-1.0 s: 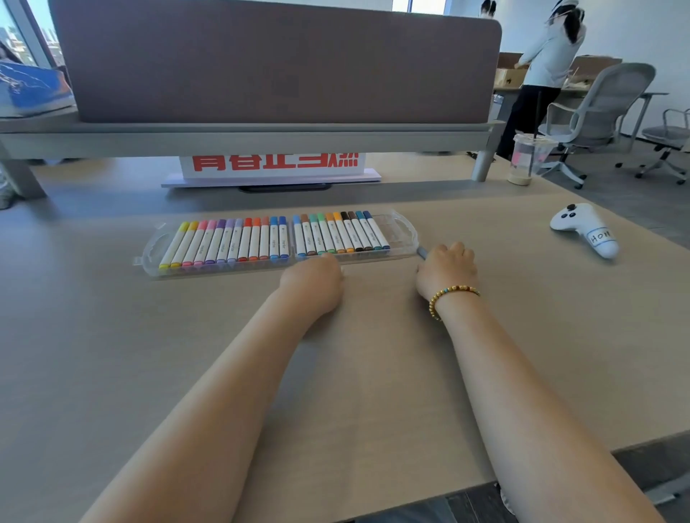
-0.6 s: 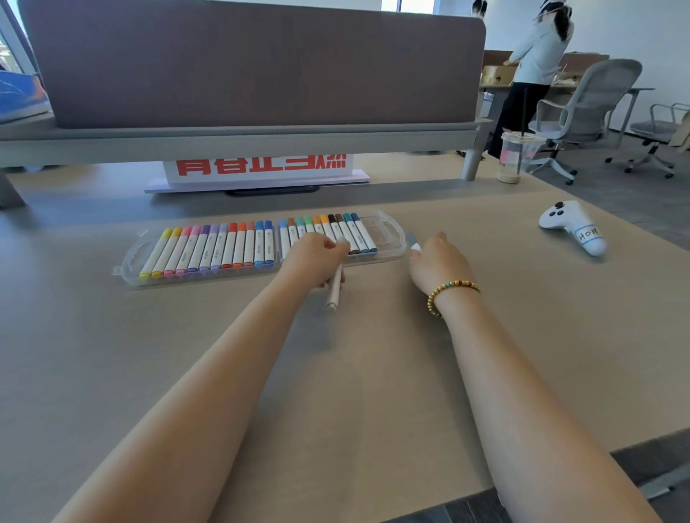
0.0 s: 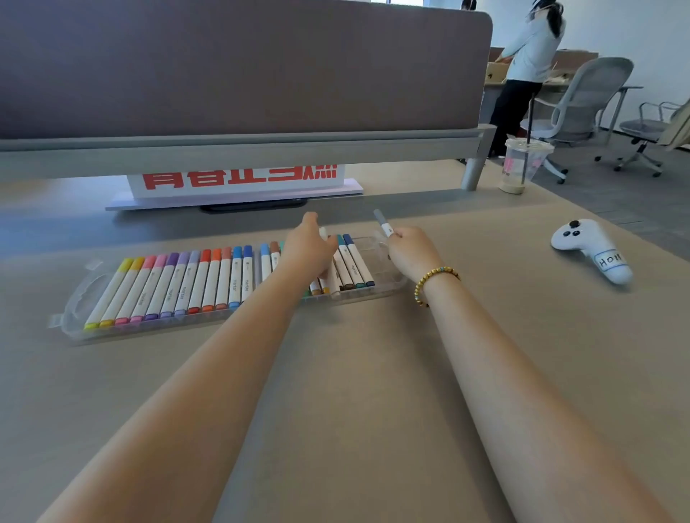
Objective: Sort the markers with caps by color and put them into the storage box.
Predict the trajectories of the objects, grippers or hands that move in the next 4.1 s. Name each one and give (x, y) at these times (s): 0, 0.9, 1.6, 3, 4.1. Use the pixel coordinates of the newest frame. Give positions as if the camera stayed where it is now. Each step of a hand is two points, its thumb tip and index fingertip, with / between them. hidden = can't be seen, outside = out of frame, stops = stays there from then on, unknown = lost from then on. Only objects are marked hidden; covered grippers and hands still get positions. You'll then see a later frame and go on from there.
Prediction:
white-capped marker: (329, 264) (335, 267) (339, 261) (370, 247) (370, 249)
gray-capped marker: (389, 232) (362, 249) stops
left hand: (334, 235)/(318, 216) (331, 235)/(319, 225) (332, 229)/(329, 243) (339, 257)/(337, 241) (326, 259)/(304, 242)
right hand: (390, 232)/(381, 246) (363, 252)/(362, 255) (366, 247)/(360, 243) (367, 252)/(372, 253) (365, 256)/(368, 248)

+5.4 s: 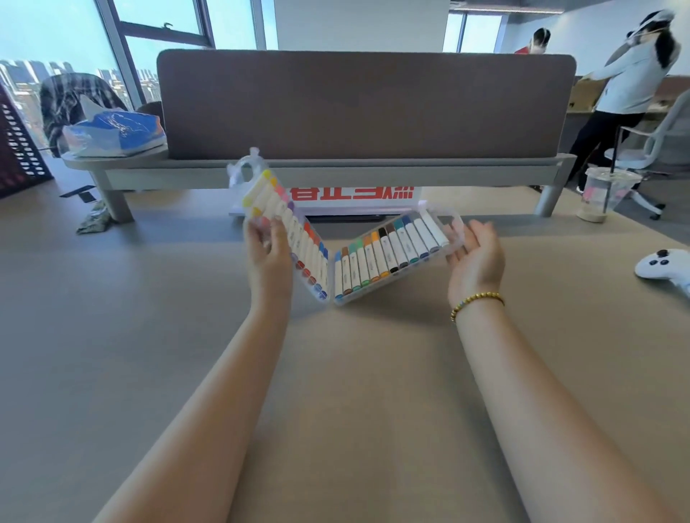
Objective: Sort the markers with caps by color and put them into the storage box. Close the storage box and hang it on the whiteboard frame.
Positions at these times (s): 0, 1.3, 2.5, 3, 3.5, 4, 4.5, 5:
clear plastic marker storage box: (340, 257) (327, 241) (329, 242) (456, 239) outside hidden hidden hidden
left hand: (277, 219)/(277, 221) (297, 167)/(296, 150) (305, 189)/(286, 175) (399, 202)/(400, 207) outside unknown
right hand: (474, 225)/(461, 217) (377, 167)/(372, 155) (366, 227)/(378, 205) (540, 266)/(520, 277) outside unknown

